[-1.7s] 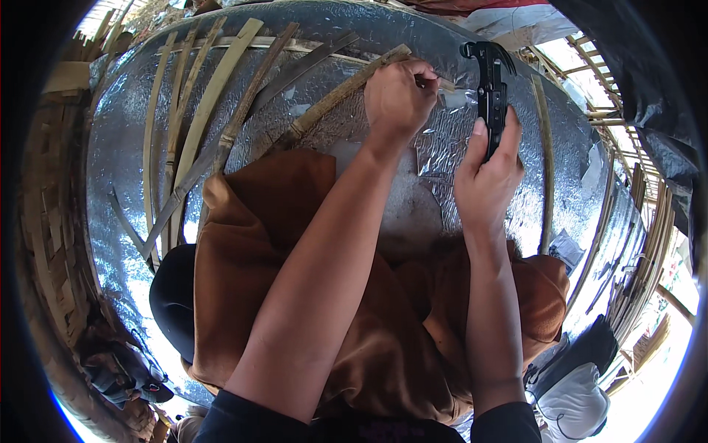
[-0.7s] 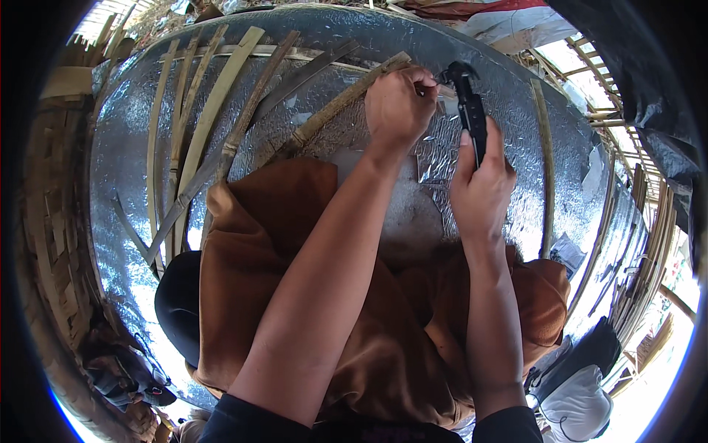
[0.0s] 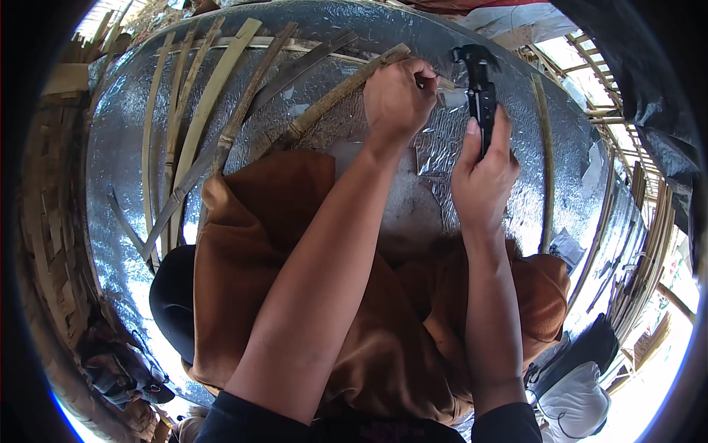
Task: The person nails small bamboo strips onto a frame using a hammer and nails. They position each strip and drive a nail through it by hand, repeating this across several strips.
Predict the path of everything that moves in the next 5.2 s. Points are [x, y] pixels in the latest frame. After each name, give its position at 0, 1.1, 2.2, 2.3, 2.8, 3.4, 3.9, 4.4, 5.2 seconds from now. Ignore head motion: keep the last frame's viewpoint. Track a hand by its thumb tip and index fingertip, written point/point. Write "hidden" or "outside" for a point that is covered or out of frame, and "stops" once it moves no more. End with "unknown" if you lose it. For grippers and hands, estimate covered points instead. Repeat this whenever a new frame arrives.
small black claw hammer: [480, 94] [485, 94] [471, 97] [472, 100] [468, 102] [505, 91] [494, 93] [479, 96] [470, 101]
right hand: [470, 126]/[489, 104] [471, 125]/[492, 103] [471, 125]/[490, 106] [467, 127]/[486, 106] [468, 128]/[484, 107] [488, 119]/[507, 103] [484, 118]/[495, 105] [475, 121]/[487, 106] [468, 129]/[482, 106]

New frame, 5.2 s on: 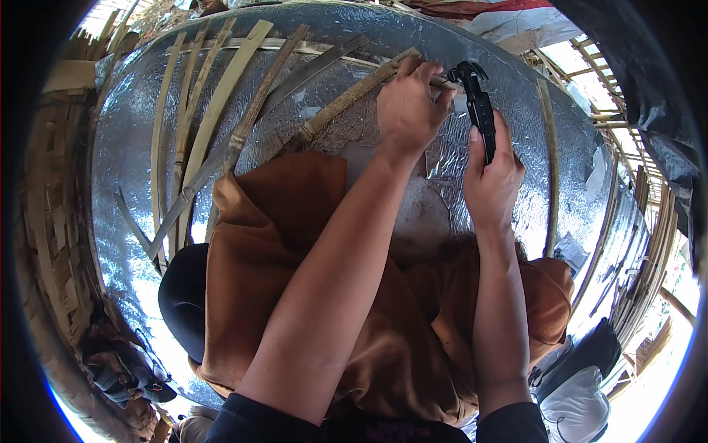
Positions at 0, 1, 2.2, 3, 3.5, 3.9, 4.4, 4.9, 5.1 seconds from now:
small black claw hammer: [478, 105] [484, 104] [496, 104] [494, 105] [502, 101] [514, 96] [479, 106] [508, 98] [495, 104]
right hand: [476, 133]/[490, 110] [482, 127]/[495, 109] [483, 132]/[499, 113] [480, 134]/[498, 115] [487, 129]/[508, 111] [491, 125]/[512, 109] [473, 131]/[490, 112] [487, 128]/[508, 111] [484, 131]/[507, 113]

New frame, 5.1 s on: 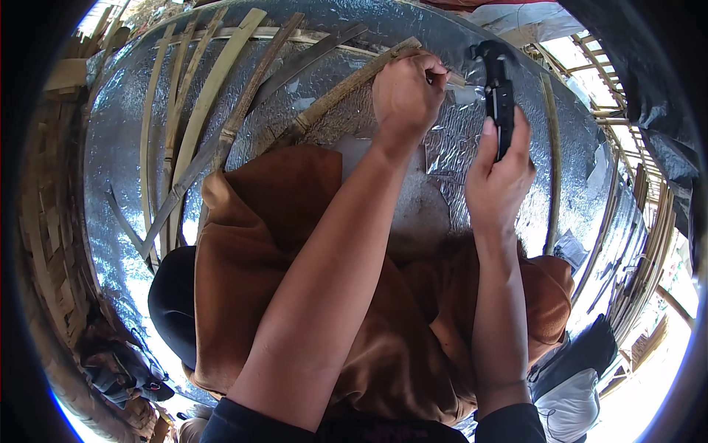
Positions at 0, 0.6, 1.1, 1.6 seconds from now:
small black claw hammer: [499, 95] [493, 96] [478, 98] [522, 87]
right hand: [488, 124]/[512, 105] [483, 122]/[500, 105] [490, 122]/[511, 105] [501, 117]/[524, 101]

